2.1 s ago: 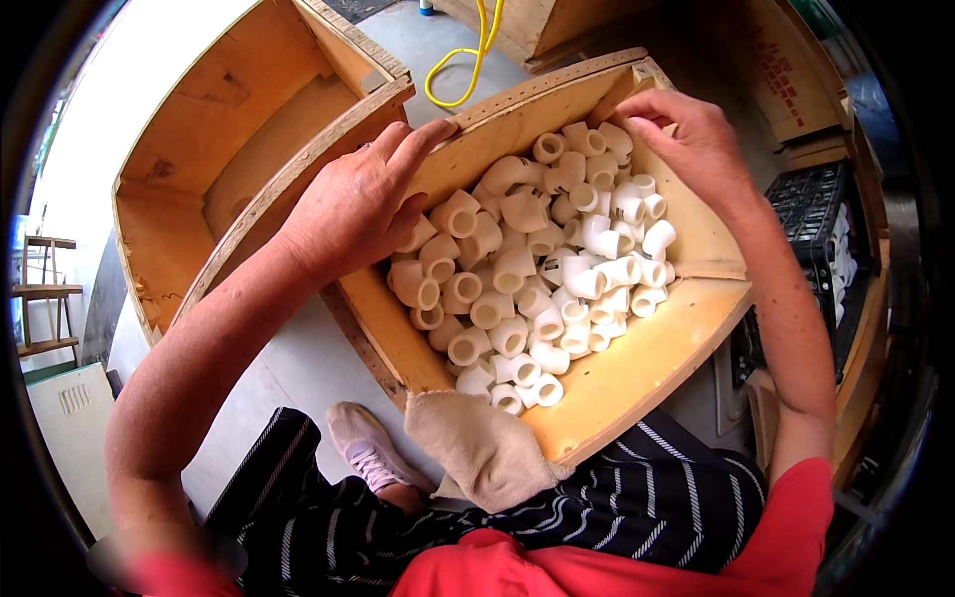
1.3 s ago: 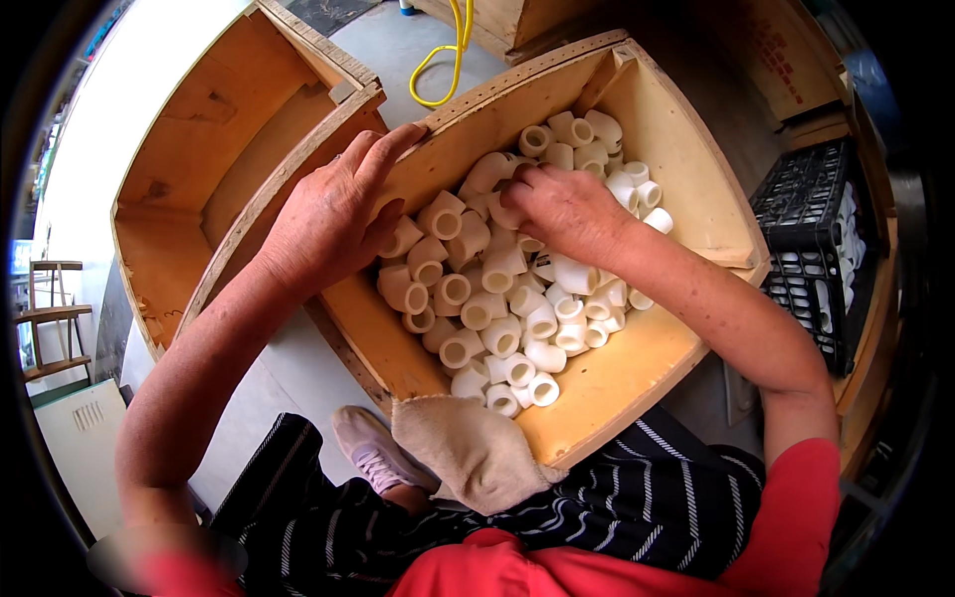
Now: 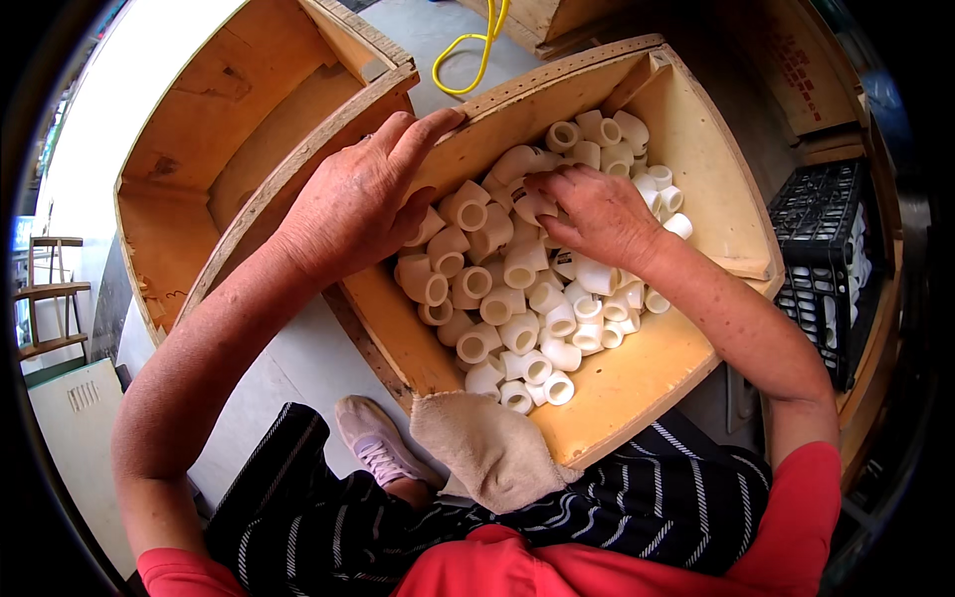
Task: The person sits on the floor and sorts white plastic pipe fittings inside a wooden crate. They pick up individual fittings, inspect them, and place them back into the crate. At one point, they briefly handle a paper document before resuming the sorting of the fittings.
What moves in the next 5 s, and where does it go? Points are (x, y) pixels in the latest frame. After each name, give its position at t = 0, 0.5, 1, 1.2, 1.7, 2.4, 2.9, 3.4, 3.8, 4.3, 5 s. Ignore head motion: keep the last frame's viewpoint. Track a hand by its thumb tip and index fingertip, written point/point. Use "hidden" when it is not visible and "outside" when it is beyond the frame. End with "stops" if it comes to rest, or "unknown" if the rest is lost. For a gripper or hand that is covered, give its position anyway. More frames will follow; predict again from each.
white plastic elbow fitting: hidden (599, 189) (602, 189) (601, 181) (575, 214) (574, 221) (579, 235) (581, 217) (576, 203) stops
right hand: (550, 218)/(537, 185) (592, 148)/(593, 135) (599, 202)/(601, 173) (597, 190)/(602, 165) (582, 205)/(582, 183) (600, 232)/(579, 197) (594, 253)/(583, 211) (591, 229)/(603, 204) (585, 224)/(608, 211) (581, 219)/(612, 213) (623, 221)/(611, 214)

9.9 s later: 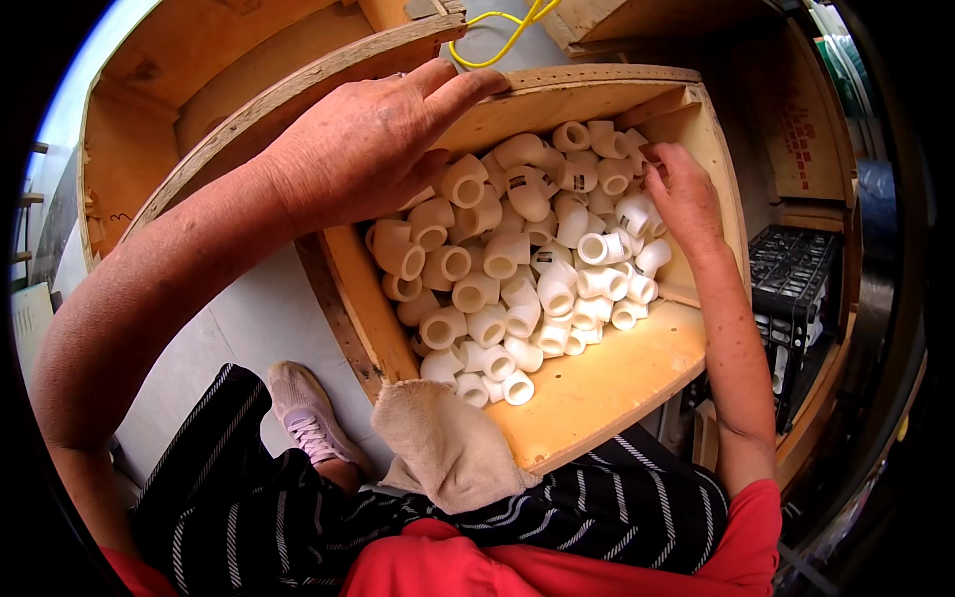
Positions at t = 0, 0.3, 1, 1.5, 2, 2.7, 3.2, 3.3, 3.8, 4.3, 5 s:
white plastic elbow fitting: hidden hidden (621, 172) (620, 174) (621, 179) (613, 166) (611, 165) (611, 165) (607, 167) (607, 173) (601, 178)
right hand: (649, 169)/(645, 151) (650, 171)/(649, 154) (641, 173)/(638, 162) (646, 176)/(642, 162) (627, 191)/(636, 165) (626, 187)/(631, 161) (625, 181)/(633, 161) (625, 182)/(633, 163) (627, 180)/(630, 167) (628, 188)/(623, 165) (600, 190)/(596, 174)

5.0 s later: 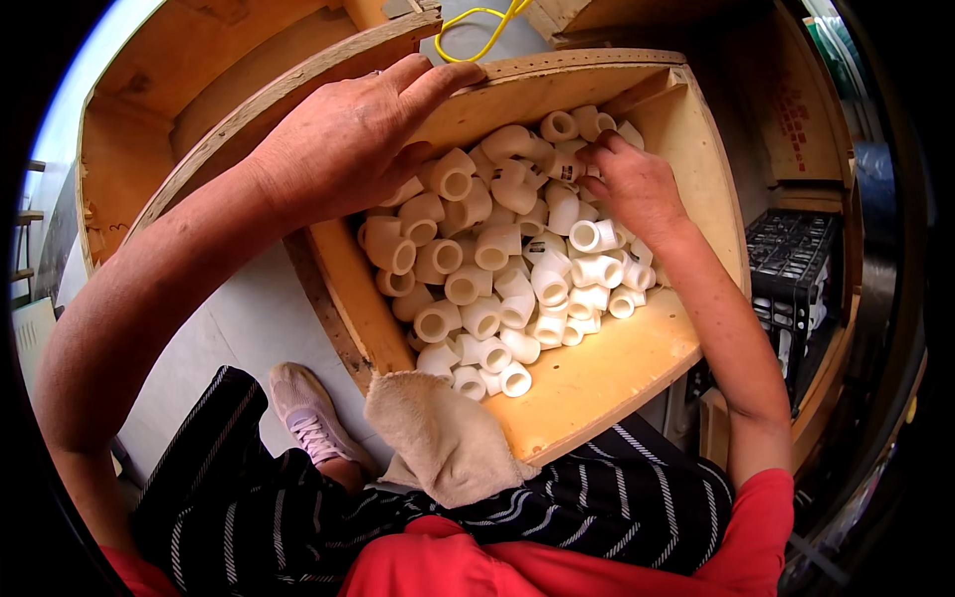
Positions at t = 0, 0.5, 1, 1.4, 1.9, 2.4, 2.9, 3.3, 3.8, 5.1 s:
white plastic elbow fitting: hidden (628, 199) (627, 198) (628, 197) (610, 193) (616, 201) (619, 194) (622, 192) (629, 186) hidden
right hand: (592, 179)/(587, 162) (631, 148)/(630, 138) (631, 209)/(637, 182) (628, 211)/(632, 177) (632, 189)/(626, 171) (638, 204)/(627, 182) (635, 211)/(630, 181) (634, 208)/(632, 179) (627, 196)/(639, 179) (613, 187)/(610, 181)

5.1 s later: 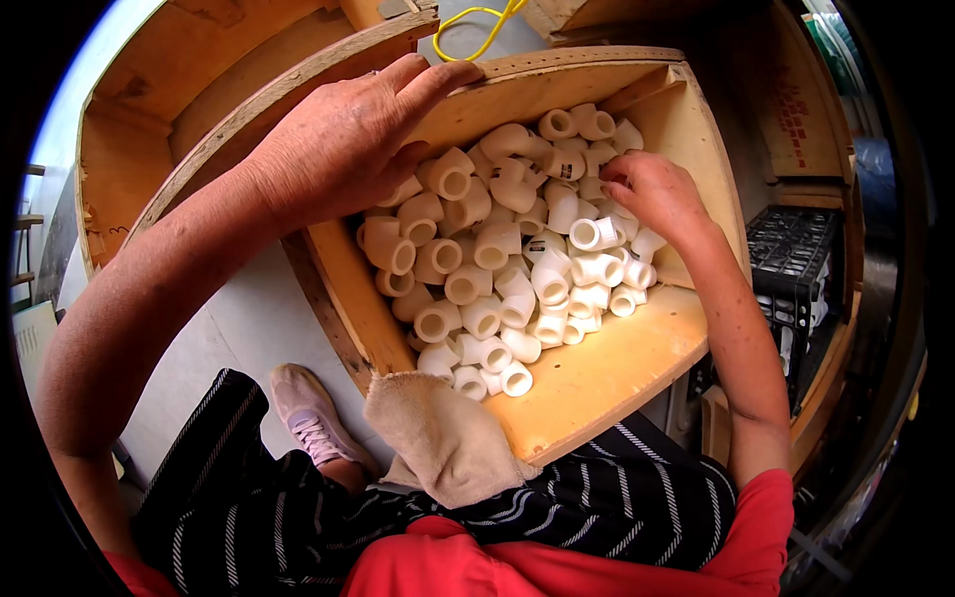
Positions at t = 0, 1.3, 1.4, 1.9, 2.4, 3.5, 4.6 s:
left hand: (406, 149)/(474, 72) (405, 151)/(472, 72) (408, 154)/(473, 74) (421, 163)/(467, 83) (436, 176)/(471, 83) unknown
right hand: (613, 185)/(610, 179) (614, 162)/(602, 145) (609, 168)/(600, 146) (579, 182)/(578, 155) (571, 178)/(567, 139) (567, 182)/(570, 152) (568, 181)/(568, 153)

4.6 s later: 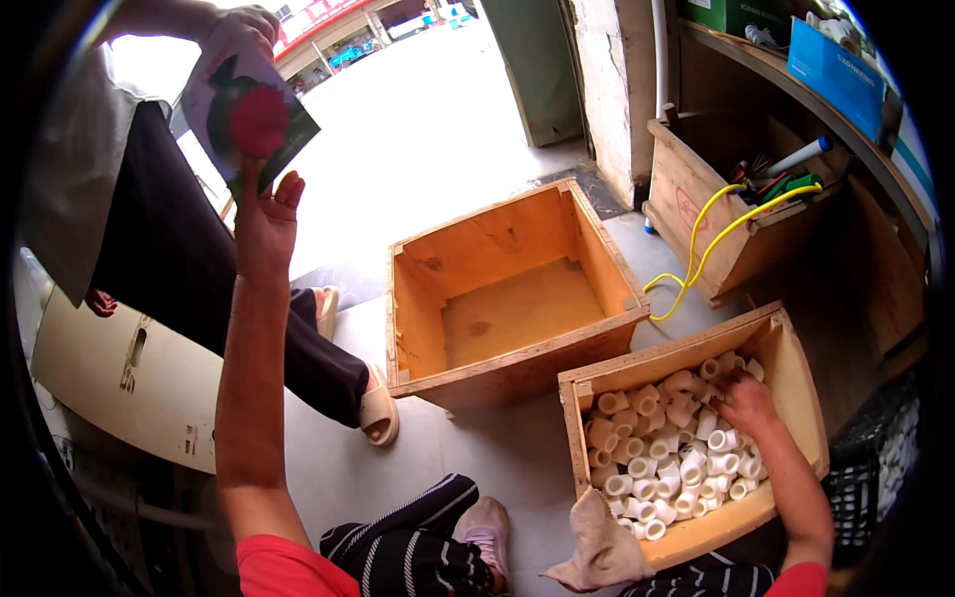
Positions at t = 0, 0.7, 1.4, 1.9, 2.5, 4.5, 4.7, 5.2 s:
seed packet with radish picture: (246, 107) (644, 298) (644, 308) (643, 311) (659, 306) (460, 248) (414, 242) (397, 247)
left hand: (252, 168)/(264, 157) (598, 331)/(606, 343) (600, 341)/(606, 348) (600, 342)/(607, 348) (614, 367)/(627, 352) (448, 282)/(447, 270) (410, 277)/(406, 266) (392, 280)/(388, 270)
right hand: (716, 405)/(719, 385) (714, 405)/(719, 390) (714, 405)/(719, 390) (714, 405)/(719, 389) (690, 397)/(695, 364) (641, 470)/(631, 466) stops

